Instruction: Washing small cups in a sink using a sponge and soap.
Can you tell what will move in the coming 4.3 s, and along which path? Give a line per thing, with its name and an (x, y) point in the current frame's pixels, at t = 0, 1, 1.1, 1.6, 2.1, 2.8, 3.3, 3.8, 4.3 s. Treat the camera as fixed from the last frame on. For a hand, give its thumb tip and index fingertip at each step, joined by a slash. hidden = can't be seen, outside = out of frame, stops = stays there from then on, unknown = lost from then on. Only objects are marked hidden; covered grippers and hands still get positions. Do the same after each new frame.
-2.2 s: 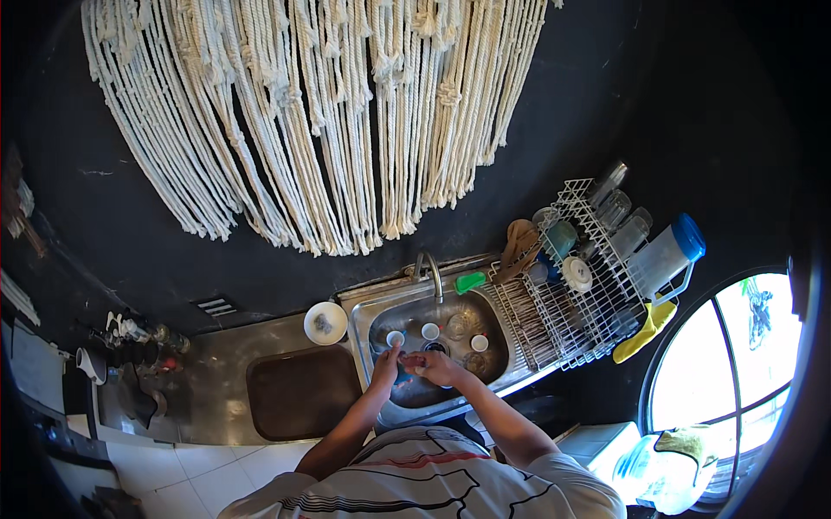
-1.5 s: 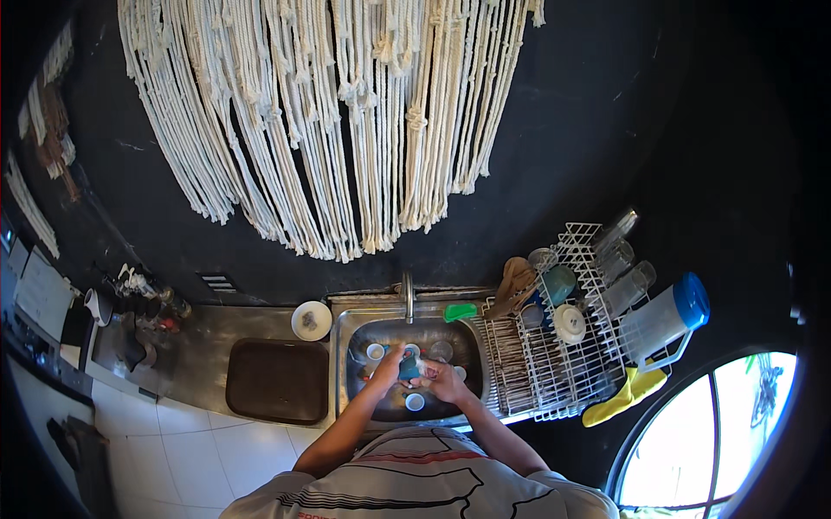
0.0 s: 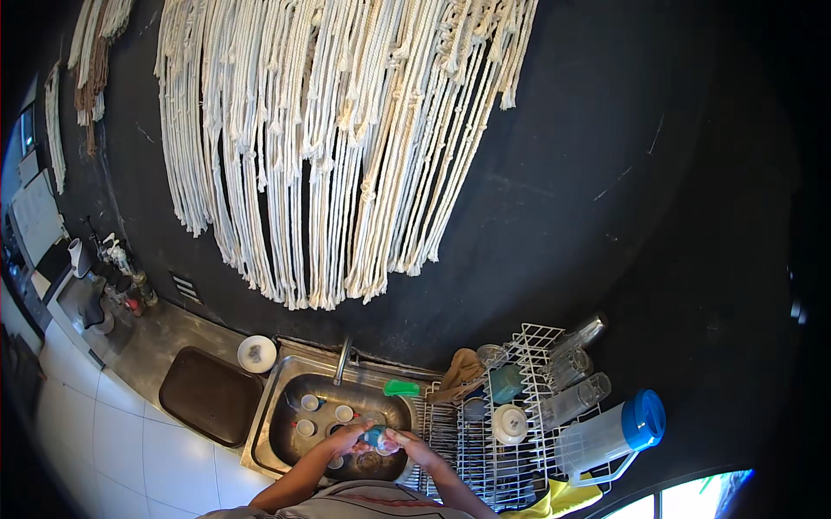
small blue cup: (374, 436) (335, 433) (325, 426) (291, 419) (291, 409) (292, 412) (294, 416) (284, 414) (292, 424)
soapy pink sponge: (388, 442) (346, 441) (335, 432) (297, 430) (303, 427) (297, 431) (303, 429) (283, 423) (296, 434)
left hand: (369, 423)/(373, 435) (323, 440)/(328, 429) (311, 422)/(315, 431) (289, 424)/(298, 413) (285, 416)/(297, 403) (288, 421)/(305, 401) (281, 419)/(300, 406) (285, 400)/(289, 412) (292, 405)/(295, 422)
right hand: (388, 432)/(379, 435) (336, 439)/(336, 438) (325, 435)/(329, 435) (287, 434)/(296, 431) (294, 426)/(294, 422) (306, 423)/(299, 427) (287, 423)/(296, 426) (274, 420)/(288, 426) (289, 439)/(298, 434)

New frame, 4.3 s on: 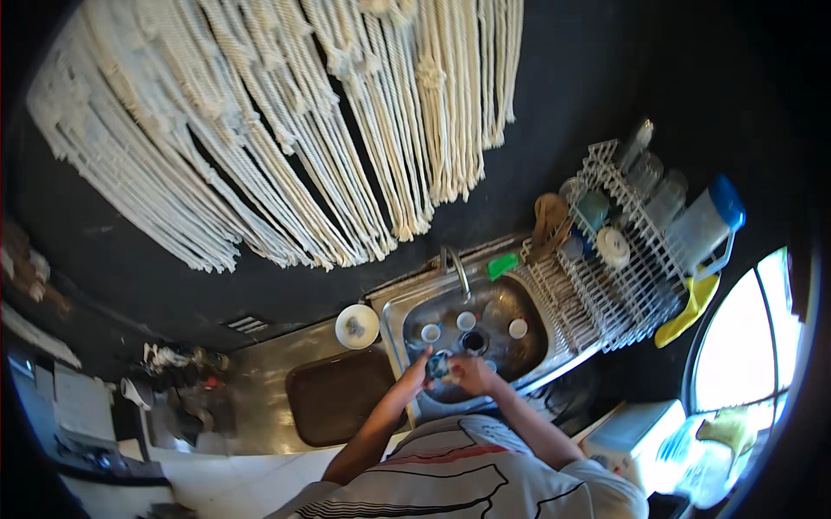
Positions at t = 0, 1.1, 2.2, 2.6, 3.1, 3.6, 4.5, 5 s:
small blue cup: (438, 365) (504, 341) (497, 340) (491, 327) (487, 332) (471, 345) (452, 338) (455, 335)
soapy pink sponge: (451, 371) (519, 337) (514, 340) (508, 330) (502, 339) (493, 341) (496, 321) (480, 338)
left hand: (427, 347)/(438, 361) (508, 349)/(499, 325) (494, 328)/(500, 335) (492, 318)/(495, 321) (480, 324)/(487, 327) (479, 356)/(475, 324) (469, 343)/(452, 328) (467, 333)/(454, 324)
right hand: (449, 380)/(452, 369) (511, 344)/(512, 340) (510, 350)/(502, 335) (506, 337)/(508, 334) (503, 343)/(495, 332) (482, 348)/(484, 343) (490, 323)/(488, 316) (488, 349)/(478, 342)

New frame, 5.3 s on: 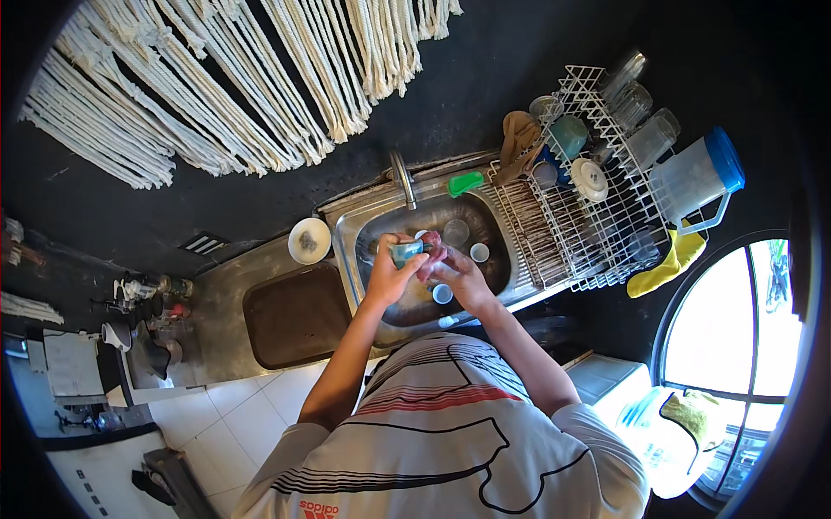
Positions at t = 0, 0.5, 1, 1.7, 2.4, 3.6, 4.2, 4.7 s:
small blue cup: (406, 252) (432, 251) (438, 258) (445, 247) (452, 236) (425, 247) (432, 263) (429, 258)
soapy pink sponge: (431, 254) (455, 238) (455, 242) (448, 257) (467, 236) (447, 243) (457, 236) (453, 250)
left hand: (421, 256)/(405, 243) (435, 249)/(423, 241) (438, 260)/(433, 256) (438, 247)/(441, 245) (459, 242)/(454, 237) (434, 250)/(429, 246) (423, 272)/(422, 263) (420, 268)/(421, 265)
right hand: (437, 267)/(429, 251) (456, 243)/(452, 232) (457, 253)/(447, 238) (446, 265)/(437, 238) (454, 256)/(444, 224) (430, 269)/(426, 228) (454, 239)/(445, 232) (462, 245)/(443, 245)

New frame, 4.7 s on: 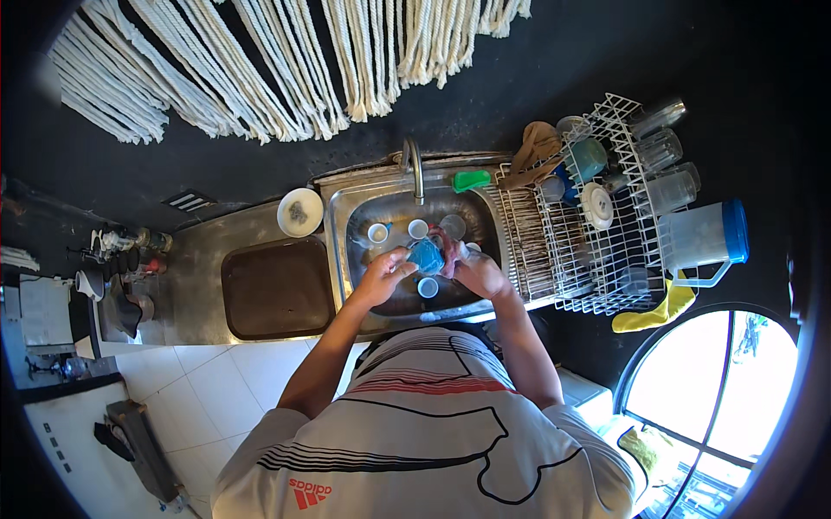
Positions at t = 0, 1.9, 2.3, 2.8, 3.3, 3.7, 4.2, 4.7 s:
soapy pink sponge: (451, 253) (431, 249) (433, 242) (440, 245) (439, 247) (438, 255) (439, 257) (447, 244)
left hand: (414, 266)/(416, 262) (422, 230)/(430, 241) (425, 242)/(425, 234) (423, 251)/(423, 236) (429, 253)/(423, 242) (420, 260)/(421, 253) (428, 266)/(430, 256) (428, 265)/(433, 255)
right hand: (461, 250)/(441, 246) (420, 262)/(425, 225) (426, 259)/(429, 222) (430, 248)/(427, 219) (428, 264)/(426, 224) (427, 266)/(426, 236) (434, 243)/(422, 241) (432, 258)/(426, 233)

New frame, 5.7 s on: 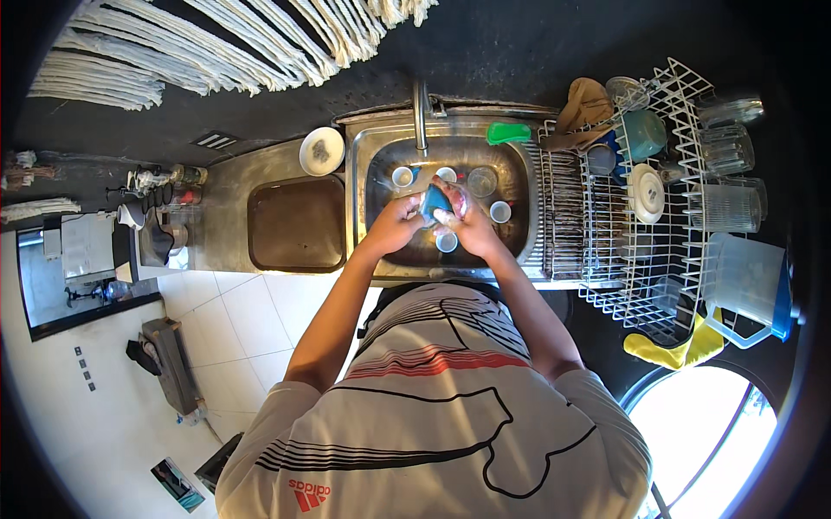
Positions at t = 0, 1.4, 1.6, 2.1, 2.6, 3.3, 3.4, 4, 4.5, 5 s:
small blue cup: (435, 202) (436, 200) (426, 202) (423, 207) (415, 206) (378, 209) (375, 211) (393, 204) (424, 227) (413, 221)
soapy pink sponge: (456, 202) (458, 208) (460, 204) (459, 210) (442, 204) (421, 205) (397, 213) (396, 225) (440, 220) (423, 215)
left hand: (431, 219)/(437, 205) (431, 191)/(442, 205) (431, 198)/(435, 195) (428, 223)/(421, 193) (423, 227)/(415, 187) (381, 229)/(379, 189) (379, 235)/(378, 194) (394, 213)/(404, 190) (417, 202)/(436, 214) (406, 200)/(419, 197)
right hand: (438, 213)/(440, 178) (466, 224)/(463, 192) (454, 221)/(452, 188) (466, 202)/(449, 195) (440, 215)/(442, 190) (415, 220)/(419, 195) (396, 227)/(404, 198) (386, 238)/(391, 216) (442, 245)/(423, 220) (417, 225)/(415, 219)

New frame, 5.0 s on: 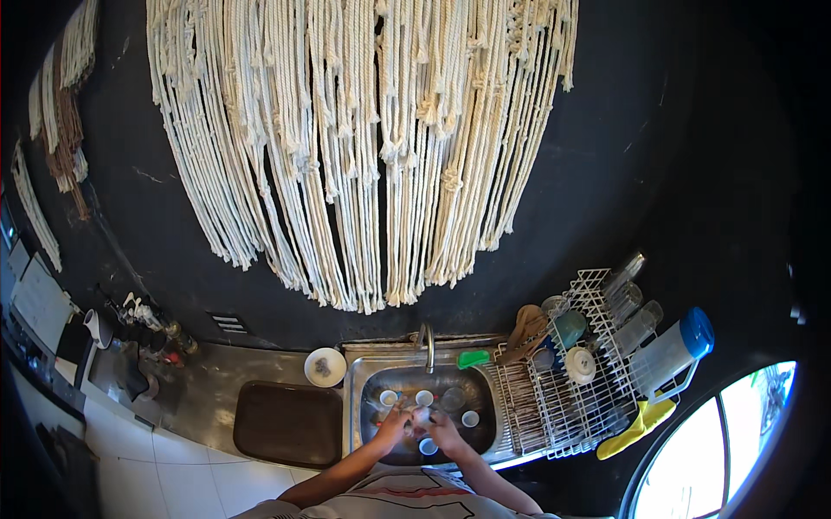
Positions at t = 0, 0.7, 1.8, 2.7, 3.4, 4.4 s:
small blue cup: (412, 423) (412, 426) (416, 410) (412, 415) (420, 411) (429, 412)
soapy pink sponge: (422, 416) (433, 425) (430, 411) (424, 415) (438, 408) (426, 417)
right hand: (418, 424)/(415, 420) (427, 434)/(421, 425) (428, 418)/(423, 413) (424, 423)/(418, 416) (435, 424)/(441, 403) (431, 418)/(430, 396)

